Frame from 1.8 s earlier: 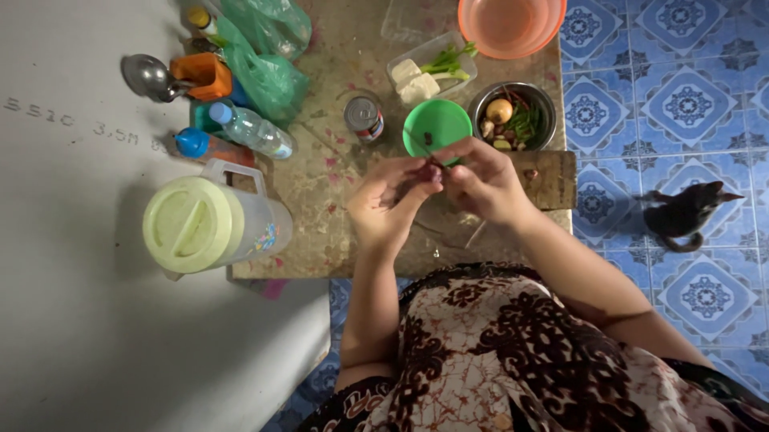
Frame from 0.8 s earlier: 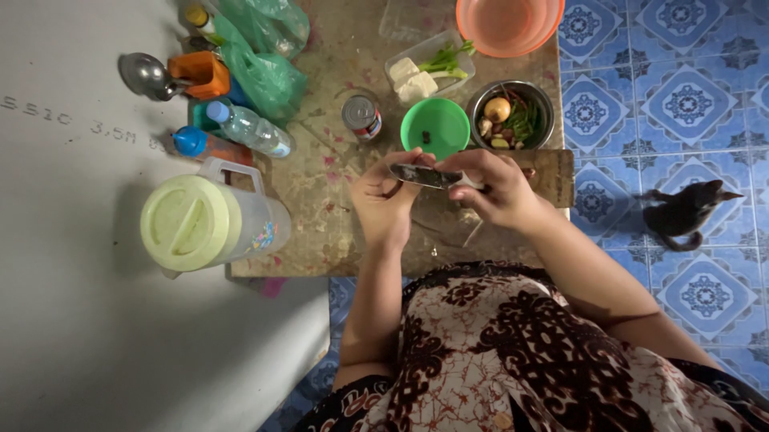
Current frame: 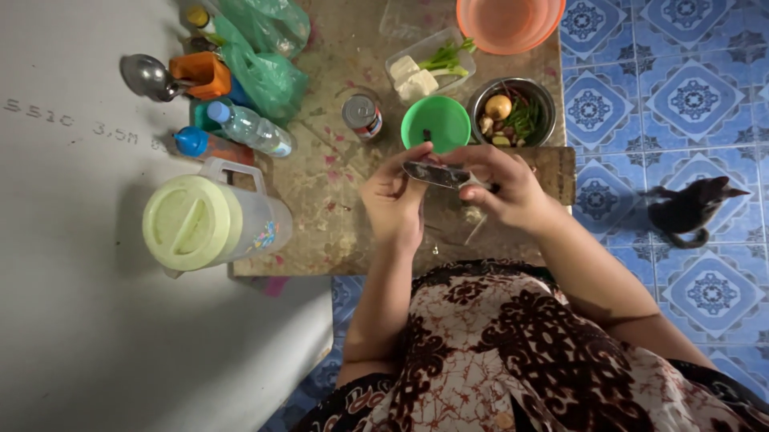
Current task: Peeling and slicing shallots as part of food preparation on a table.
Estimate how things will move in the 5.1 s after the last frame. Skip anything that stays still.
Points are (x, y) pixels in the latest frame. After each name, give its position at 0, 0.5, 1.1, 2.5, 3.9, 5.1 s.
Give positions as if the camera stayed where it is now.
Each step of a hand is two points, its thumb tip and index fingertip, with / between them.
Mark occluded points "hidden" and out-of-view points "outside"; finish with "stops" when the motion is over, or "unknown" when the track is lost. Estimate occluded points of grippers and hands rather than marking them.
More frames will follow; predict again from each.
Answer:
kitchen knife with black and white handle: (452, 178) (442, 171) (461, 170) (460, 156) (429, 180) (437, 184)
small purple shallot: (429, 160) (429, 156) (449, 172) (442, 164) (419, 167) (423, 168)
left hand: (427, 170)/(422, 148) (426, 166)/(421, 144) (439, 172)/(440, 151) (437, 169)/(434, 148) (418, 185)/(407, 167) (428, 186)/(414, 161)
right hand: (464, 195)/(455, 156) (452, 191)/(453, 157) (499, 179)/(468, 150) (484, 164)/(475, 166) (441, 194)/(431, 157) (451, 201)/(444, 169)

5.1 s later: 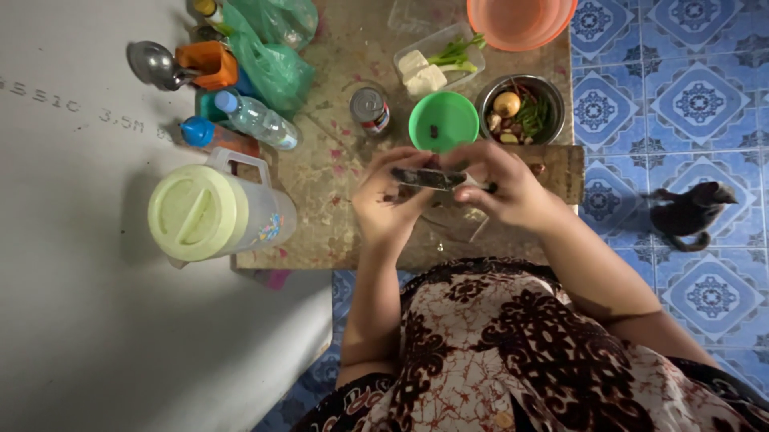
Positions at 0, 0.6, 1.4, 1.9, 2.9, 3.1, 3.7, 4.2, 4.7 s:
kitchen knife with black and white handle: (443, 180) (434, 165) (438, 160) (463, 129) (442, 164) (443, 162) (438, 154) (476, 137) (486, 132)
small purple shallot: (430, 163) (433, 153) (433, 148) (449, 139) (431, 143) (433, 142) (436, 142) (454, 133) (454, 139)
left hand: (435, 182)/(422, 156) (438, 173)/(428, 149) (440, 168)/(426, 139) (452, 156)/(444, 130) (430, 147)/(423, 129) (432, 153)/(419, 139) (436, 160)/(424, 155) (454, 150)/(443, 124) (449, 145)/(448, 121)
right hand: (457, 198)/(451, 166) (446, 181)/(447, 154) (450, 175)/(450, 138) (484, 137)/(475, 138) (452, 181)/(452, 136) (453, 178)/(456, 137) (449, 174)/(450, 140) (501, 141)/(490, 144) (507, 134)/(501, 139)

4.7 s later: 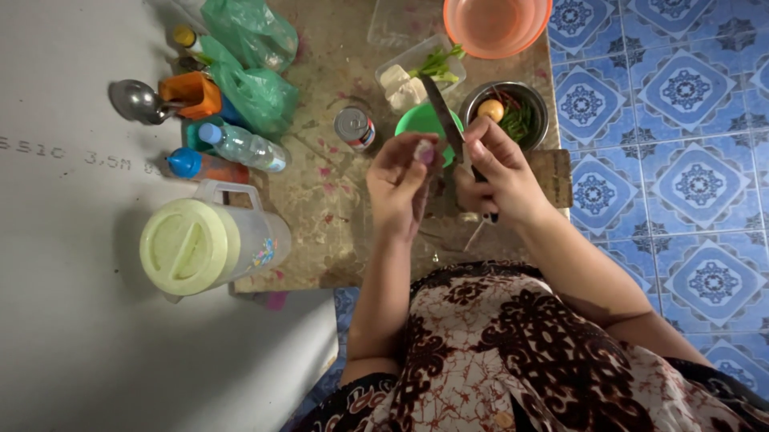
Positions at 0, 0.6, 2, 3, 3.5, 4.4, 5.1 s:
kitchen knife with black and white handle: (457, 144) hidden (566, 160) (531, 154) (526, 149) (503, 146) (492, 152)
small purple shallot: (425, 154) (349, 152) (443, 122) stops
small reddish-purple shallot: (520, 174) (520, 174) (548, 162) (521, 154) (506, 149) (496, 136) (491, 137)
left hand: (423, 159)/(420, 136) (341, 162)/(336, 147) (428, 140)/(427, 140) (443, 154)/(439, 143) (501, 161)/(496, 144) (482, 146)/(487, 132) (481, 145)/(485, 130)
right hand: (476, 144)/(472, 149) (418, 176)/(420, 165) (552, 168)/(561, 154) (521, 170)/(538, 164) (508, 153)/(505, 156) (512, 158)/(504, 123) (495, 166)/(500, 129)

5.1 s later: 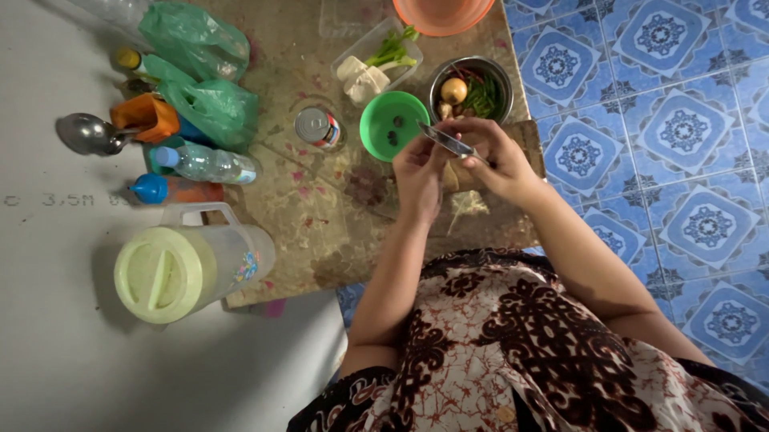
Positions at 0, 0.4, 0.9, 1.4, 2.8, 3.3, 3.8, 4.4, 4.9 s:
kitchen knife with black and white handle: (457, 146) (458, 146) (454, 143) (462, 148) (459, 146) (474, 134) (464, 139) (468, 130) (448, 141)
small reddish-purple shallot: (446, 138) (444, 140) (445, 145) (447, 140) (450, 146) (441, 133) (442, 144) (424, 151) (413, 184)
left hand: (445, 140)/(448, 123) (445, 140)/(449, 125) (450, 149)/(448, 131) (452, 148)/(452, 120) (447, 166)/(446, 136) (441, 146)/(441, 120) (448, 153)/(442, 133) (428, 158)/(427, 138) (417, 198)/(404, 179)
right hand: (461, 160)/(461, 122) (464, 157)/(461, 126) (464, 157)/(459, 135) (468, 163)/(464, 124) (468, 159)/(464, 146) (498, 126)/(467, 131) (485, 137)/(467, 142) (487, 116)/(465, 128) (408, 186)/(411, 165)

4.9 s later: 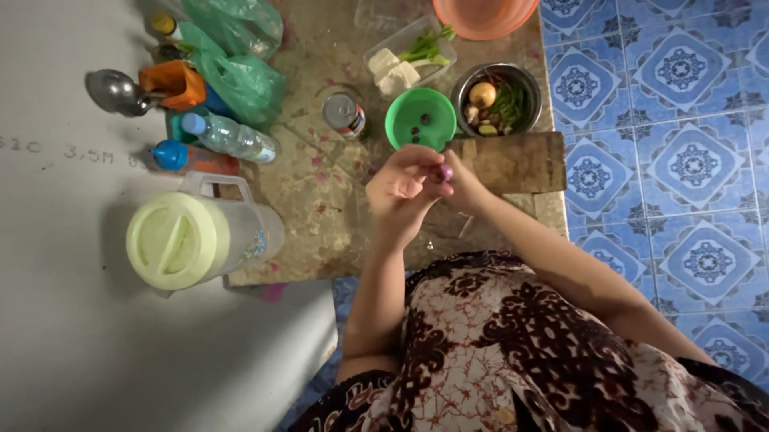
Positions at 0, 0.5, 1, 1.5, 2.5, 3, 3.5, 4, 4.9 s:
kitchen knife with black and white handle: (481, 136) (461, 144) (448, 180) (446, 178) (442, 161) (441, 161) (449, 144) (443, 145) (428, 179)
small reddish-purple shallot: (443, 173) (427, 162) (437, 159) (433, 155) (436, 143) (438, 147) (438, 153) (419, 158) (414, 167)
left hand: (445, 188)/(435, 167) (430, 176)/(421, 148) (435, 177)/(424, 145) (422, 167)/(419, 139) (438, 157)/(438, 135) (433, 164)/(406, 129) (442, 166)/(432, 148) (425, 170)/(408, 144) (415, 174)/(406, 178)
right hand: (426, 181)/(431, 161) (459, 144)/(449, 126) (461, 194)/(453, 147) (456, 195)/(450, 146) (450, 180)/(447, 141) (450, 177)/(454, 152) (478, 151)/(470, 155) (464, 150)/(456, 144) (441, 193)/(429, 161)

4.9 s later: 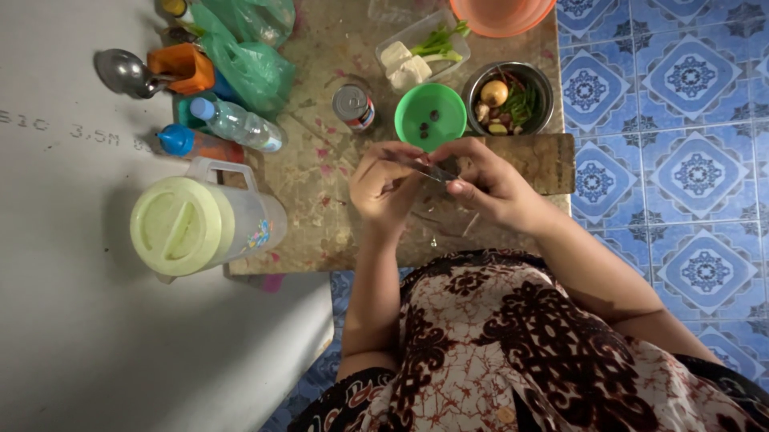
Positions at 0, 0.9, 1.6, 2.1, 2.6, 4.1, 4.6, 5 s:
kitchen knife with black and white handle: (437, 173) (455, 149) (461, 139) (445, 158) (443, 149) (440, 157) (448, 139) (470, 134)
small reddish-purple shallot: (424, 160) (422, 153) (423, 146) (425, 142) (423, 139) (431, 149) (435, 144) (435, 142)
left hand: (425, 167)/(416, 170) (425, 164)/(405, 149) (421, 157)/(404, 142) (424, 152)/(413, 142) (421, 150)/(412, 135) (433, 163)/(428, 160) (434, 154)/(429, 139) (432, 156)/(425, 135)
right hand: (450, 186)/(439, 154) (474, 149)/(455, 147) (480, 140)/(463, 133) (464, 167)/(446, 137) (465, 160)/(444, 146) (453, 175)/(448, 140) (465, 148)/(455, 138) (491, 130)/(464, 131)

